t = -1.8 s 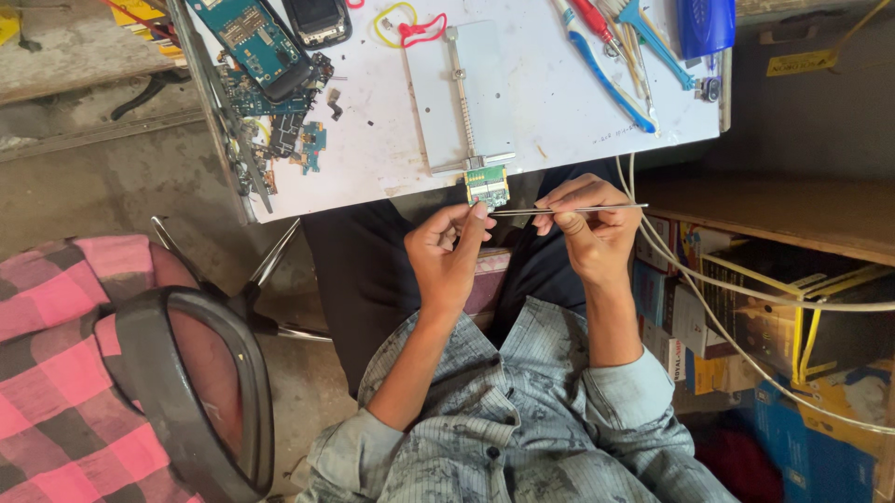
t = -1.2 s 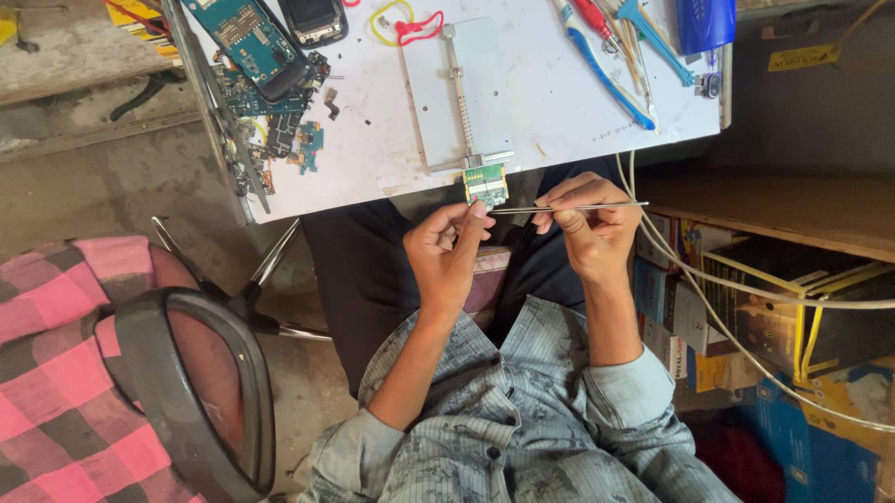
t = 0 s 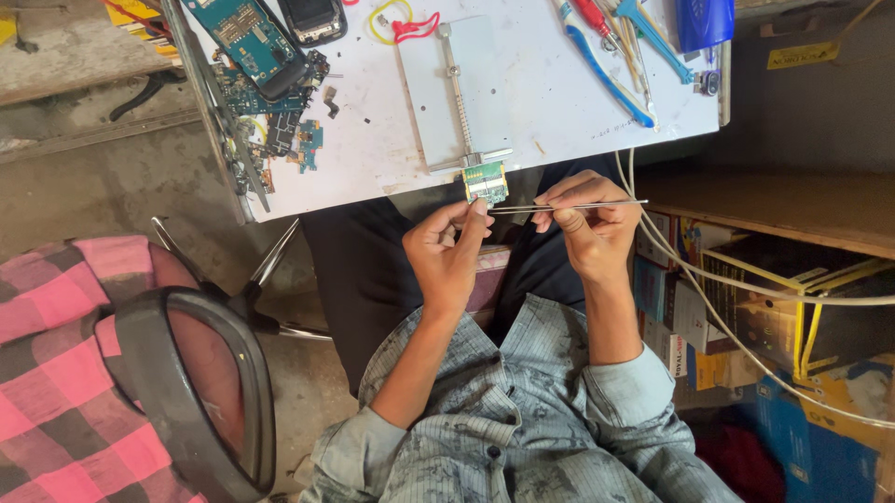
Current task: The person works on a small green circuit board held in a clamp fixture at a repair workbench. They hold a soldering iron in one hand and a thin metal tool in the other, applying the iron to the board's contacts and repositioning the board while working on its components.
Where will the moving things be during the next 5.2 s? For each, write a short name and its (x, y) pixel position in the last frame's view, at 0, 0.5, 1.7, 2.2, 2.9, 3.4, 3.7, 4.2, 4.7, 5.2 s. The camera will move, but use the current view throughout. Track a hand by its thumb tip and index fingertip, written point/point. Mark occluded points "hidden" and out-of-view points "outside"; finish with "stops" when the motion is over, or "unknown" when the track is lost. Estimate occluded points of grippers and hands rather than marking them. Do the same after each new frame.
metal tweezers: (569, 205) (568, 206) (568, 205) (569, 205) (588, 200) (591, 200) (568, 239) (523, 286) (506, 296) (475, 284)
left hand: (481, 206)/(482, 202) (479, 207)/(484, 204) (479, 207)/(485, 205) (470, 204)/(484, 208) (468, 204)/(484, 211) (453, 218)/(466, 230) (469, 255)/(474, 276) (507, 294)/(510, 262) (494, 294)/(499, 281) (471, 276)/(474, 277)
right hand: (559, 209)/(559, 204) (558, 209)/(558, 202) (559, 209)/(559, 202) (560, 209)/(561, 203) (581, 199)/(583, 197) (583, 198)/(584, 197) (559, 240)/(564, 231) (515, 296)/(522, 280) (515, 313)/(507, 289) (487, 312)/(490, 302)

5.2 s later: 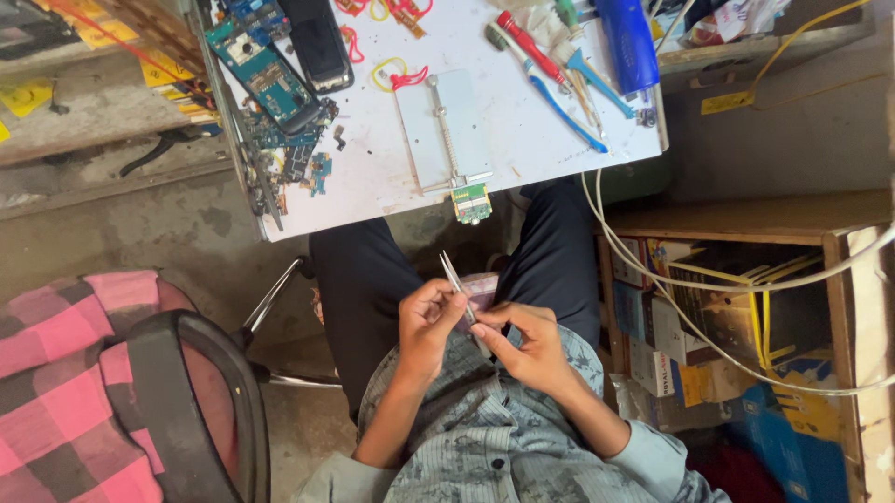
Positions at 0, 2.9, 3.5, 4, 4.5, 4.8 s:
metal tweezers: (466, 305) (457, 275) (456, 267) (436, 266) (403, 262) (348, 264)
yellow and black hot-air soldering handpiece: hidden hidden outside (878, 146) (542, 272) (485, 260)
left hand: (462, 297)/(465, 299) (458, 281)/(467, 278) (456, 276)/(466, 270) (436, 275)/(446, 275) (408, 275)/(424, 276) (360, 270)/(375, 268)

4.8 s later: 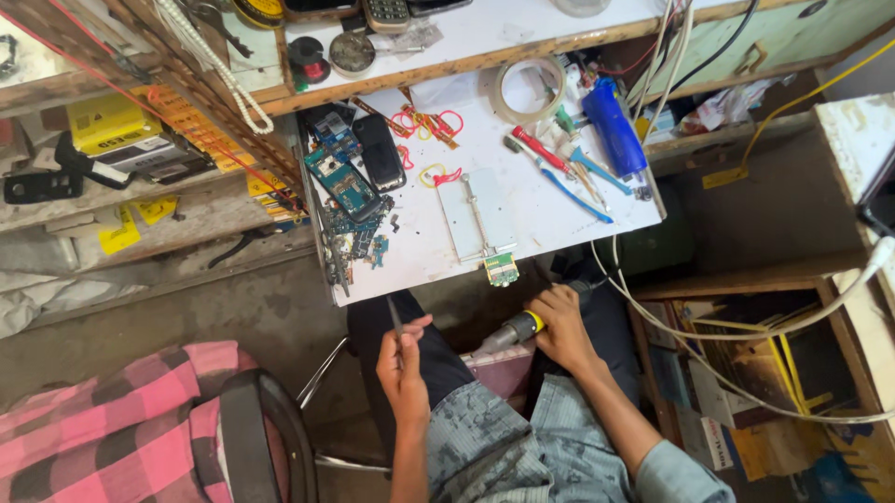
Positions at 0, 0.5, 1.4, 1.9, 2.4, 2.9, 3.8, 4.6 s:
metal tweezers: (397, 330) (417, 333) (397, 330) (411, 332) (427, 332) (430, 337) (436, 340) (445, 343)
yellow and black hot-air soldering handpiece: (520, 327) (518, 327) (544, 326) (539, 309) (534, 302) (539, 300) (556, 292) (514, 320)
left hand: (407, 335)/(420, 334) (427, 334)/(436, 326) (410, 335)/(421, 328) (422, 334)/(436, 329) (438, 336)/(449, 329) (441, 336)/(450, 330) (445, 335)/(453, 329) (459, 336)/(457, 319)
right hand: (538, 326)/(528, 309) (533, 329)/(527, 314) (532, 317)/(541, 310) (509, 313)/(521, 299) (506, 316)/(517, 286) (514, 301)/(529, 283) (526, 293)/(536, 281) (519, 326)/(513, 307)

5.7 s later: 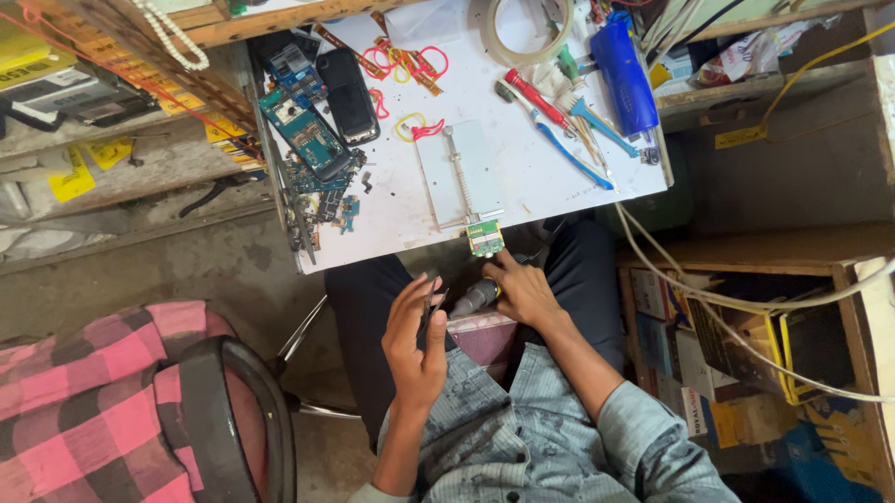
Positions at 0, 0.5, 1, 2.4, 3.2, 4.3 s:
metal tweezers: (425, 316) (426, 313) (418, 310) (381, 342) (391, 350) (418, 258)
yellow and black hot-air soldering handpiece: (484, 292) (486, 295) (492, 291) (536, 258) (535, 257) (519, 266)
left hand: (443, 308)/(440, 292) (442, 309)/(441, 294) (430, 313)/(430, 298) (401, 333)/(401, 327) (412, 337)/(406, 324) (444, 254)/(433, 249)
right hand: (504, 297)/(488, 276) (503, 299)/(486, 277) (509, 296)/(489, 275) (510, 264)/(519, 250) (508, 264)/(518, 250) (502, 275)/(508, 259)

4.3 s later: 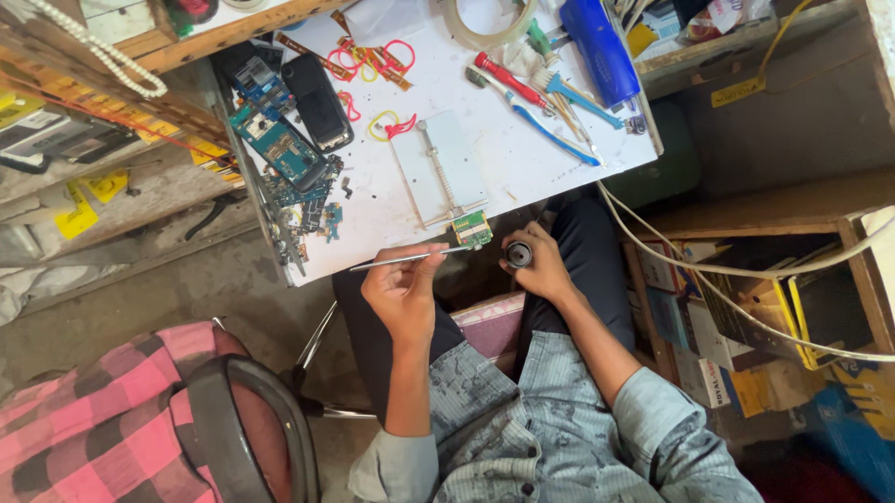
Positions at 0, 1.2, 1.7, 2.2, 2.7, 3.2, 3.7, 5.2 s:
metal tweezers: (411, 257) (419, 252) (420, 253) (420, 252) (420, 252) (416, 254) (419, 254) (429, 267)
left hand: (437, 250)/(426, 247) (444, 248)/(434, 244) (444, 249)/(434, 244) (445, 249)/(435, 244) (445, 249)/(432, 244) (441, 252)/(428, 246) (443, 251)/(432, 244) (454, 263)/(443, 256)

